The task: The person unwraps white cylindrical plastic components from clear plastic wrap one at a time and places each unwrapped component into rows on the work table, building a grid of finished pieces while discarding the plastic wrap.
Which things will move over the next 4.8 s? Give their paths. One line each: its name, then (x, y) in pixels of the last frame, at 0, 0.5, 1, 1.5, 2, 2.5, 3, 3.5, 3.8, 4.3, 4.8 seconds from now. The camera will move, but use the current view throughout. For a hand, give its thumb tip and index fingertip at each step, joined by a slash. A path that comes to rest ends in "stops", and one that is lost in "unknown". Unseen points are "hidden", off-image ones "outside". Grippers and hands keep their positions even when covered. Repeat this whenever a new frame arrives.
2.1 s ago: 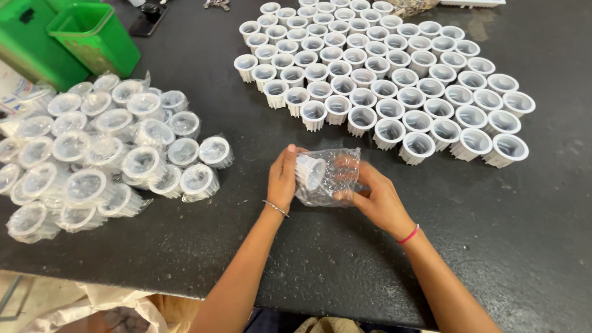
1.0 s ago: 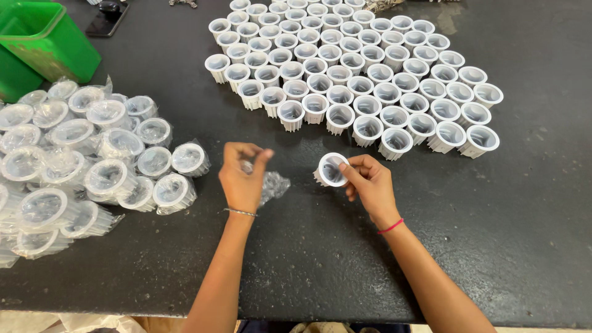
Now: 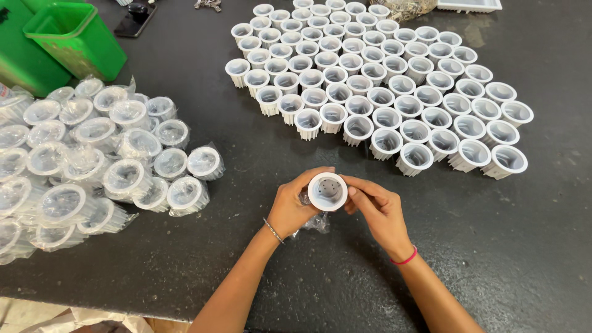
white plastic cylindrical component: (327, 191) (328, 186) (323, 189) (336, 194) (334, 193) (326, 185) (321, 177) (323, 183) (328, 187) stops
clear plastic wrap: (315, 223) (314, 225) (314, 222) (320, 228) (318, 225) (314, 221) (313, 232) (310, 234) (312, 240) (306, 237) (310, 235)
left hand: (329, 204)/(329, 170) (336, 209)/(327, 170) (331, 204)/(326, 167) (328, 208)/(337, 176) (331, 206)/(331, 174) (326, 200)/(321, 169) (305, 168)/(324, 182) (304, 173)/(320, 190) (310, 178)/(330, 195) stops
right hand: (350, 190)/(340, 178) (347, 192)/(343, 173) (344, 196)/(339, 177) (330, 201)/(344, 182) (352, 184)/(345, 178) (328, 207)/(335, 169) (331, 203)/(334, 170) (327, 202)/(332, 173) (334, 191)/(340, 179) (345, 182)/(337, 176) (337, 188)/(339, 178)

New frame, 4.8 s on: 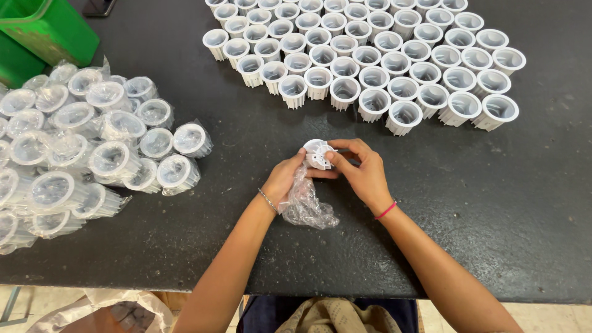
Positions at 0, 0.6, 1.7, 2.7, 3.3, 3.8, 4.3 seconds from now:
white plastic cylindrical component: (319, 154) (321, 156) (322, 149) (323, 151) (321, 149) (326, 141) (316, 149)
left hand: (303, 150)/(323, 162) (304, 150)/(327, 161) (309, 150)/(323, 153) (313, 155)/(321, 149) (320, 158)/(313, 151) (310, 153)/(316, 136) (307, 151)/(312, 138)
right hand: (329, 156)/(330, 146) (336, 148)/(330, 146) (337, 149)/(331, 140) (341, 146)/(331, 149) (335, 151)/(334, 147) (328, 162)/(341, 141) (316, 173)/(326, 138)

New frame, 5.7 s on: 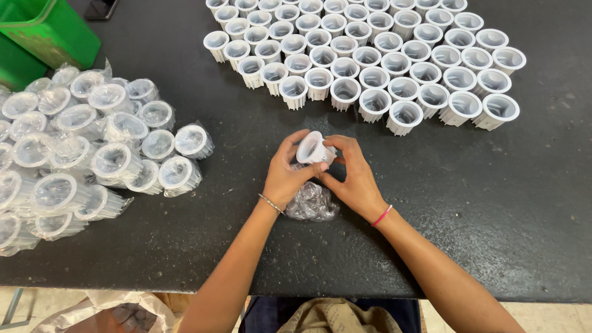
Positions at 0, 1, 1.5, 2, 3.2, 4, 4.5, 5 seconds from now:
white plastic cylindrical component: (314, 149) (324, 153) (322, 151) (312, 144) (321, 144) (326, 143) (322, 143) (319, 145)
clear plastic wrap: (311, 203) (315, 187) (315, 186) (312, 196) stops
left hand: (326, 166)/(310, 132) (318, 166)/(322, 144) (317, 164)/(316, 136) (309, 148)/(308, 134) (311, 150)/(317, 154) (314, 152)/(319, 149) (311, 153)/(314, 152) (319, 159)/(314, 149)
right hand: (319, 173)/(327, 142) (323, 170)/(334, 138) (324, 170)/(332, 138) (320, 168)/(322, 139) (334, 155)/(331, 139) (331, 161)/(342, 137) (325, 162)/(333, 134) (321, 169)/(336, 134)

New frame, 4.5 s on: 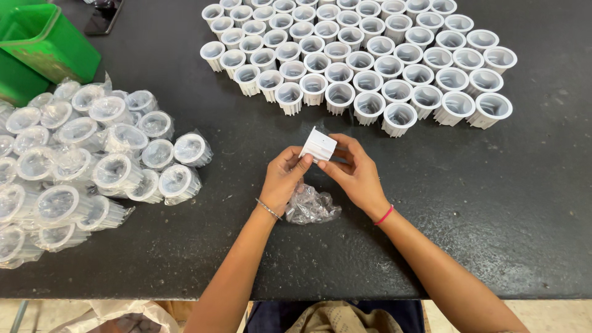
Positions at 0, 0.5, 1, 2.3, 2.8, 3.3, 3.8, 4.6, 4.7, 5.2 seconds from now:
white plastic cylindrical component: (318, 146) (316, 148) (324, 127) (312, 109) stops
clear plastic wrap: (311, 205) (310, 202) (301, 188) hidden hidden (302, 195) (298, 205) (286, 202) (281, 200) (297, 204)
white plastic cylindrical component: (126, 139) (126, 139) (126, 139) (140, 133) (155, 114) (308, 157) (311, 170) (308, 163) (303, 162) (321, 154)
clear plastic wrap: (124, 141) (124, 141) (124, 141) (140, 133) (155, 115) (307, 158) (309, 171) (329, 159) (327, 154) (336, 142)
left hand: (309, 156)/(312, 156) (317, 162)/(311, 153) (295, 150)/(284, 132) (154, 144)/(119, 115) (171, 131)/(139, 100) (314, 173)/(302, 136) (314, 187)/(311, 153) (315, 174)/(302, 158) (309, 168)/(301, 157) (324, 161)/(321, 147)
right hand: (322, 166)/(330, 137) (319, 172)/(332, 137) (330, 140)/(331, 130) (322, 163)/(318, 157) (318, 168)/(315, 162) (329, 154)/(321, 146) (327, 174)/(315, 167) (358, 135)/(360, 132) (355, 135)/(354, 128) (254, 185)/(234, 175)

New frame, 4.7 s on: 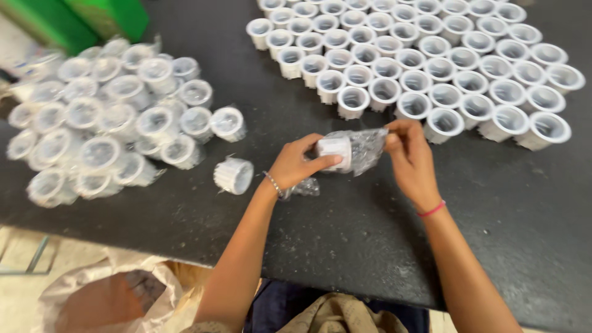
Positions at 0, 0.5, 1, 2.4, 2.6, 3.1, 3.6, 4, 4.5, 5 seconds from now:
clear plastic wrap: (303, 188) (318, 195) (332, 192) (305, 188) (303, 188) (308, 187) (307, 188) (309, 189) (317, 192) (320, 190)
white plastic cylindrical component: (335, 154) (354, 148) (359, 144) (328, 146) (320, 143) (324, 145) (323, 148) (324, 148) (332, 152) (337, 153)
clear plastic wrap: (361, 150) (373, 138) (379, 134) (348, 135) (351, 133) (352, 134) (351, 139) (353, 145) (357, 152) (358, 153)
plastic-wrapped white component: (233, 175) (233, 175) (222, 148) (213, 150) stops
left hand: (337, 162)/(330, 149) (354, 156)/(351, 142) (365, 150)/(352, 147) (312, 132)/(325, 140) (302, 128)/(318, 142) (308, 130)/(320, 135) (310, 132)/(321, 138) (312, 133)/(322, 138) (326, 146)/(325, 136) (325, 144)/(324, 138)
right hand: (391, 135)/(390, 128) (282, 169)/(264, 155) (232, 133)/(239, 127) (365, 144)/(367, 139) (378, 136)/(378, 136) (376, 141)/(375, 133) (366, 149)/(359, 124) (356, 160)/(365, 121) (343, 163)/(343, 157) (346, 155)/(345, 159)

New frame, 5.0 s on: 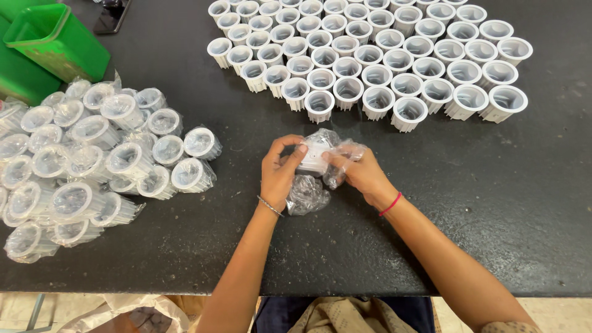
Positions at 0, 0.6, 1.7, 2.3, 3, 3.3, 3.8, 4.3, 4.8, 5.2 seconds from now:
clear plastic wrap: (306, 195) (270, 190) (272, 184) (290, 187) (300, 191) (300, 191) (303, 190) (302, 190) (301, 190) (295, 192)
white plastic cylindrical component: (314, 157) (288, 156) (329, 151) (329, 147) (319, 149) (320, 150) (326, 148) (322, 147) (319, 150) (321, 140)
clear plastic wrap: (335, 154) (275, 150) (277, 164) (293, 180) (303, 186) (304, 187) (306, 187) (306, 187) (304, 185) (299, 187)
left hand: (304, 150)/(302, 144) (259, 148)/(253, 142) (257, 150)/(249, 155) (293, 148)/(283, 137) (313, 164)/(309, 134) (314, 165)/(310, 135) (315, 161)/(313, 135) (312, 155)/(306, 135) (309, 153)/(301, 141) (308, 159)/(300, 133)
right hand: (326, 157)/(325, 160) (302, 166)/(304, 165) (325, 174)/(333, 127) (329, 164)/(336, 128) (341, 143)/(325, 160) (340, 144)/(324, 161) (339, 154)/(328, 164) (339, 153)/(326, 169) (338, 150)/(325, 162) (342, 142)/(324, 147)

